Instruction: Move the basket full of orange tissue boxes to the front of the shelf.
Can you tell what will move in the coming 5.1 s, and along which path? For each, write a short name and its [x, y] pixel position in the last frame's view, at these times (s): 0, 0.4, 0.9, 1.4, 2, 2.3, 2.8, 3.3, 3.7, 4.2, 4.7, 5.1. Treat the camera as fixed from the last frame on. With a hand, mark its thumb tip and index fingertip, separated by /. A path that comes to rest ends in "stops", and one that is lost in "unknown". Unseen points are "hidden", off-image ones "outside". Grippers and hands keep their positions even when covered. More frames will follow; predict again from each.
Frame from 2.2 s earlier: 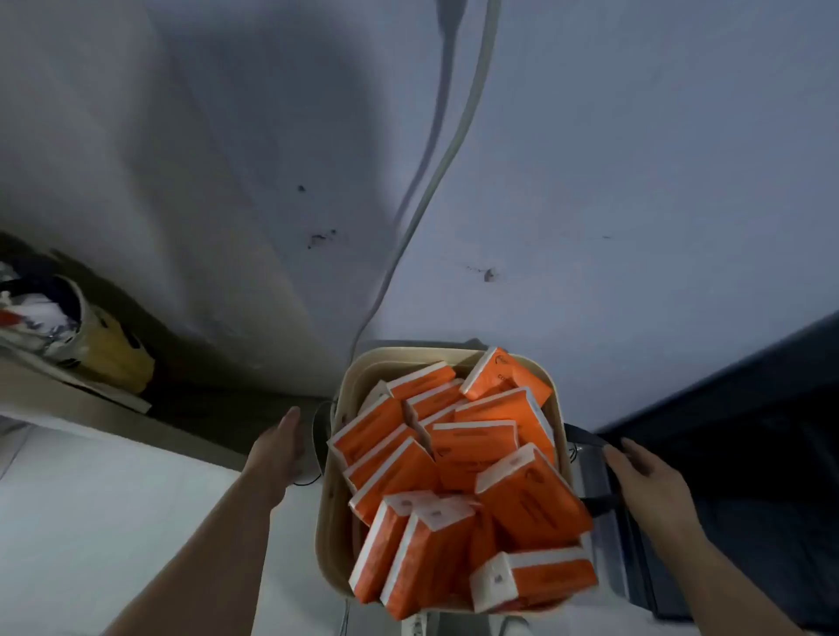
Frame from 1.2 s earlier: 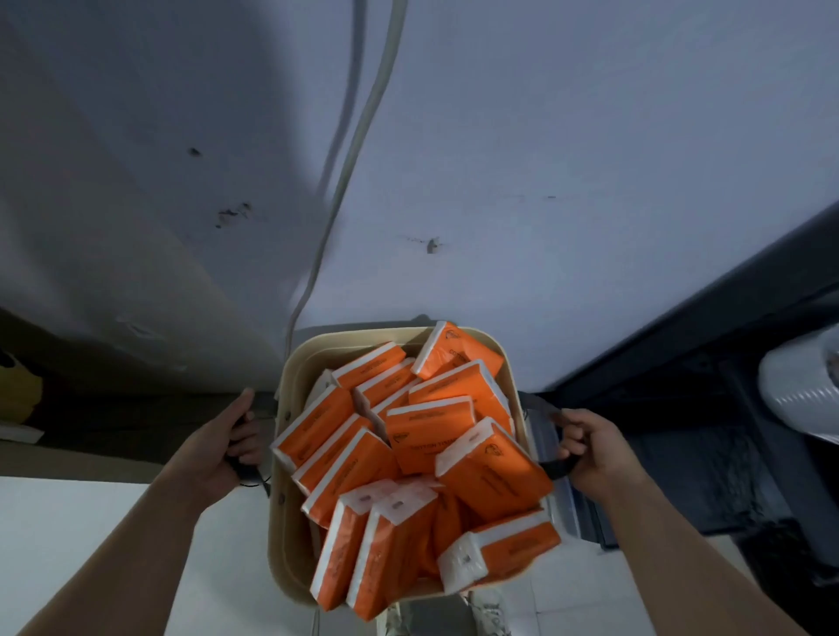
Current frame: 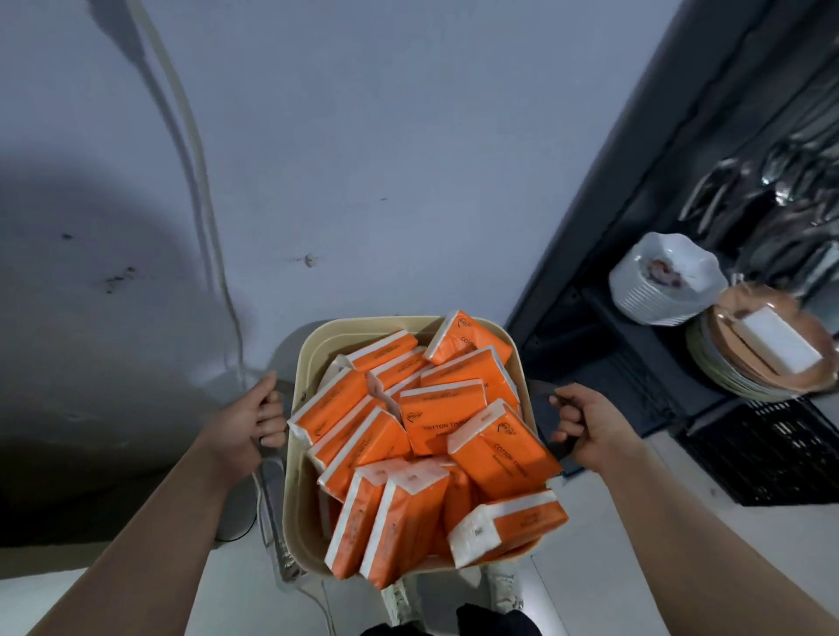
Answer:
beige basket of tissue packs: [413, 446] [531, 474] [764, 581] outside outside outside outside outside outside outside outside outside
left hand: [277, 375]/[271, 402] [405, 363]/[395, 389] [622, 418]/[622, 442] outside outside outside outside outside outside outside outside outside
right hand: [554, 393]/[557, 403] [688, 457]/[693, 466] outside outside outside outside outside outside outside unknown

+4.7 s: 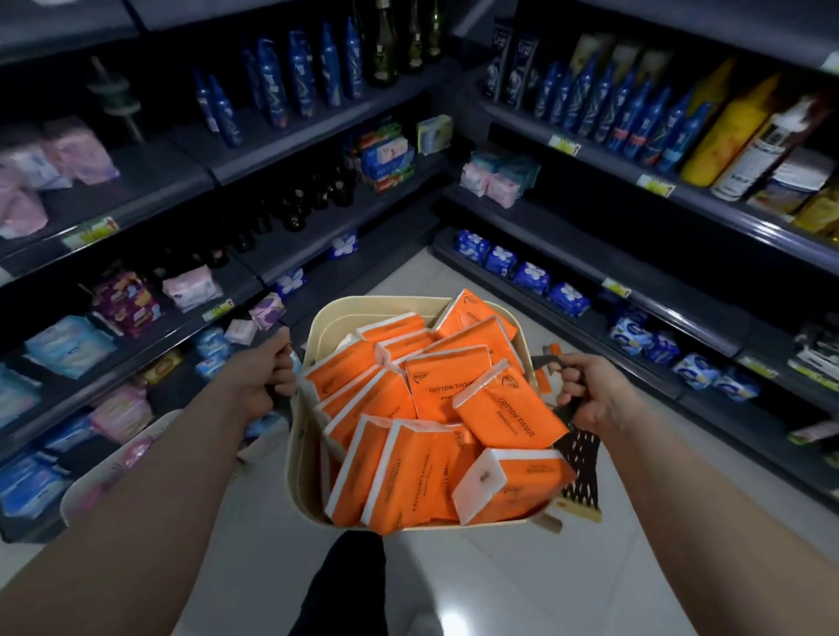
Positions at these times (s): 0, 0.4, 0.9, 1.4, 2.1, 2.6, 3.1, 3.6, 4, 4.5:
beige basket of tissue packs: [419, 413] [417, 301] [437, 238] [450, 211] [455, 189] [459, 220] [456, 267] [454, 282] [453, 284] [454, 289]
left hand: [292, 329]/[282, 353] [331, 216]/[321, 227] [373, 162]/[365, 170] [394, 150]/[390, 155] [408, 136]/[406, 138] [415, 174]/[415, 176] [417, 235]/[418, 237] [418, 250]/[420, 256] [416, 251]/[418, 263] [453, 250]/[444, 249]
right hand: [557, 360]/[557, 363] [536, 276]/[534, 275] [535, 220]/[533, 217] [533, 193]/[531, 191] [529, 174]/[528, 170] [523, 206]/[524, 204] [506, 247]/[508, 245] [500, 265]/[502, 264] [503, 266]/[503, 269] [513, 265]/[519, 258]

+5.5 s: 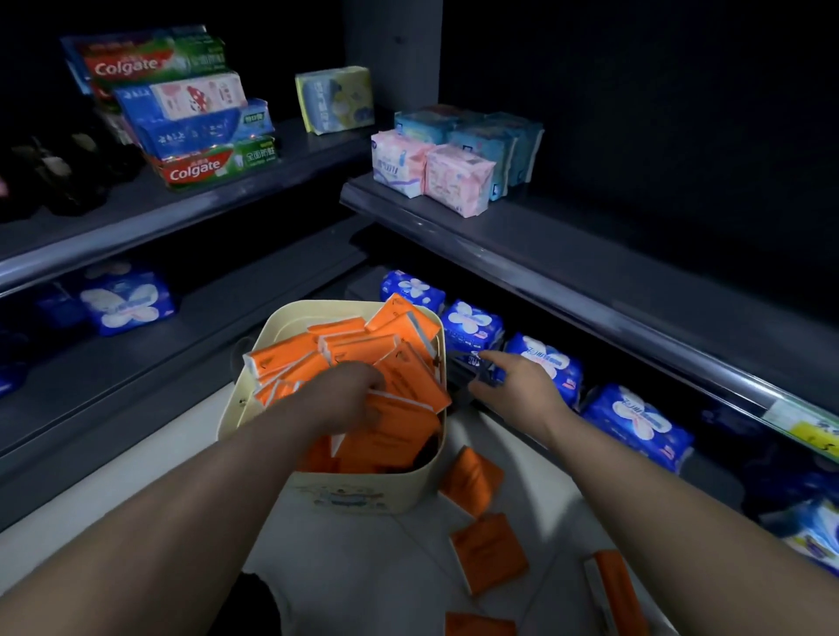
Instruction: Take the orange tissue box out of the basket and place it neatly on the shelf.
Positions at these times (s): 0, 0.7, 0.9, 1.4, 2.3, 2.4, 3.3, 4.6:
orange tissue pack: [387, 430] [317, 329] [319, 322] [442, 257] [622, 193] [622, 191] [643, 169] [643, 169]
orange tissue pack: [414, 378] [402, 398] [413, 391] [587, 286] [714, 203] [716, 202] [635, 206] [629, 197]
left hand: [379, 415]/[384, 389] [305, 332]/[294, 305] [306, 320]/[296, 296] [424, 258]/[416, 237] [611, 182]/[610, 166] [607, 178]/[607, 157] [576, 177]/[577, 151] [425, 273]/[421, 237]
right hand: [474, 384]/[479, 362] [404, 402]/[426, 381] [413, 391]/[430, 370] [593, 300]/[612, 273] [720, 201]/[738, 180] [725, 199]/[746, 176] [646, 198]/[657, 170] [533, 292]/[550, 252]

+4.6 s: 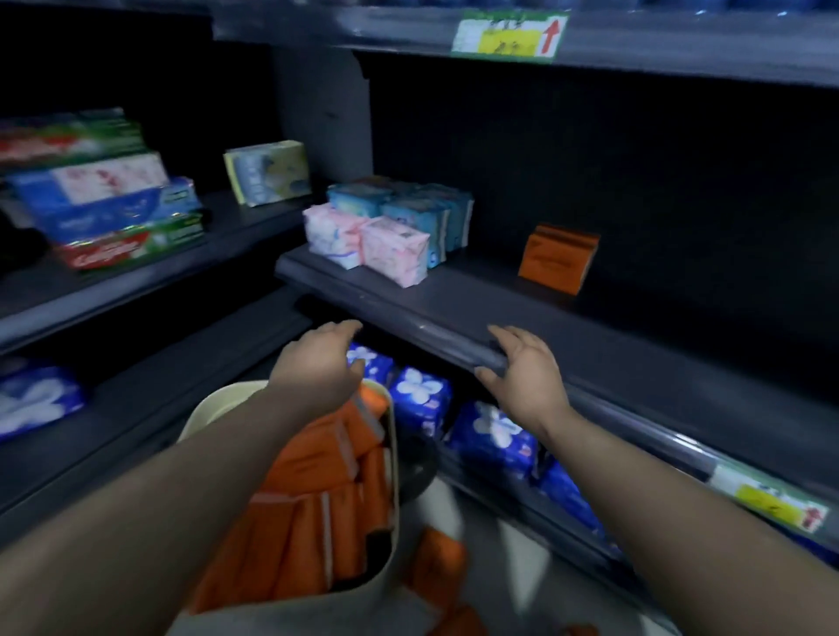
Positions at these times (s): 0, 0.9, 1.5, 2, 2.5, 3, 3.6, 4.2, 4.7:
orange tissue pack: hidden hidden [247, 393] [255, 385] [336, 339] [509, 287] [555, 273] [554, 269] [557, 253]
orange tissue pack: [312, 459] [312, 459] [332, 433] [337, 429] [469, 344] [641, 297] [655, 266] [624, 277] [549, 276]
left hand: [362, 359]/[358, 319] [300, 460]/[297, 426] [237, 403]/[219, 390] [244, 391]/[229, 377] [332, 351]/[314, 323] [507, 289]/[500, 266] [548, 261]/[542, 229] [543, 246]/[539, 239] [494, 257]/[491, 238]
right hand: [476, 369]/[490, 325] [388, 429]/[399, 394] [345, 432]/[351, 384] [346, 431]/[347, 388] [479, 359]/[500, 328] [642, 310]/[678, 283] [661, 282]/[691, 260] [630, 293]/[657, 266] [557, 285]/[580, 256]

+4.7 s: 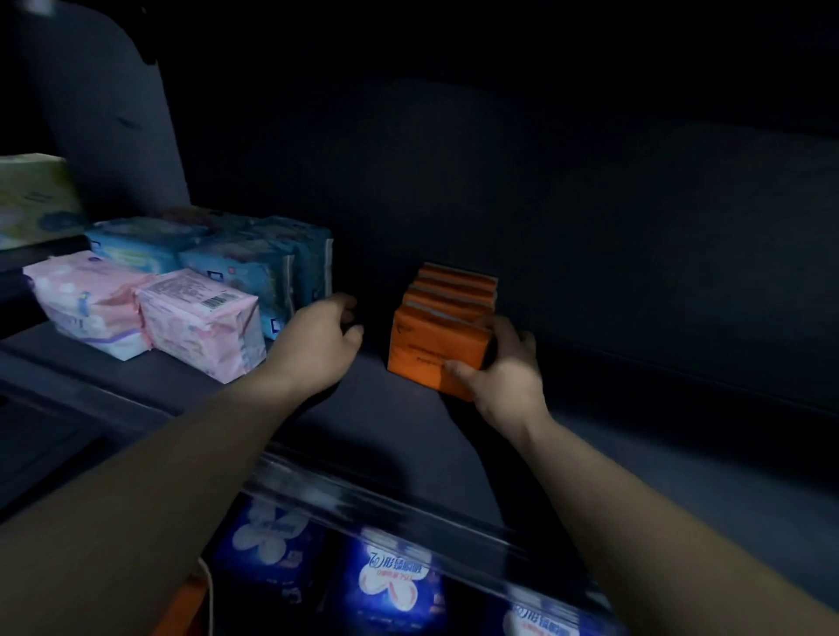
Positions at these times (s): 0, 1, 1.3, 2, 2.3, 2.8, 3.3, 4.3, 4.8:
orange tissue pack: [438, 349] [434, 329] stops
orange tissue pack: outside outside outside outside outside outside outside [429, 375] [437, 364]
orange tissue pack: outside outside outside outside outside outside [348, 554] [574, 353] [571, 346]
left hand: [358, 324]/[352, 294] [80, 629]/[98, 531] outside outside outside outside outside [422, 365]/[430, 322] [423, 349]/[407, 291]
right hand: [450, 359]/[475, 314] [338, 597]/[393, 455] outside/[224, 601] outside outside outside [344, 553]/[380, 523] [589, 352]/[610, 333] [587, 343]/[606, 323]

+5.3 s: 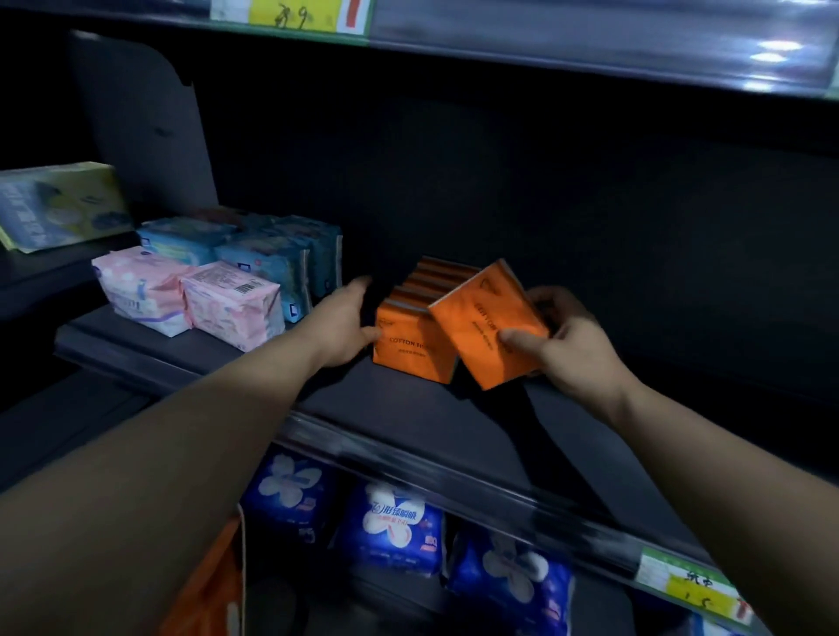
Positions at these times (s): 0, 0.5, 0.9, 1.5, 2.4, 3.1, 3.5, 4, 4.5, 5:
orange tissue pack: [489, 324] [407, 356] [402, 353] [419, 334] stops
orange tissue pack: outside outside outside outside outside outside outside [369, 392] [401, 379] [398, 376]
orange tissue pack: outside outside outside outside outside outside [338, 517] [560, 391] [568, 373] [547, 364]
left hand: [382, 330]/[366, 272] [306, 344]/[300, 305] [277, 367]/[271, 328] outside outside outside outside [362, 394]/[360, 343] [386, 370]/[369, 316] [369, 363]/[363, 303]
right hand: [500, 329]/[520, 297] [412, 358]/[428, 327] [403, 369]/[425, 326] [142, 621]/[191, 546] outside outside [385, 450]/[380, 430] [553, 356]/[569, 363] [590, 331]/[581, 351] [536, 361]/[565, 343]

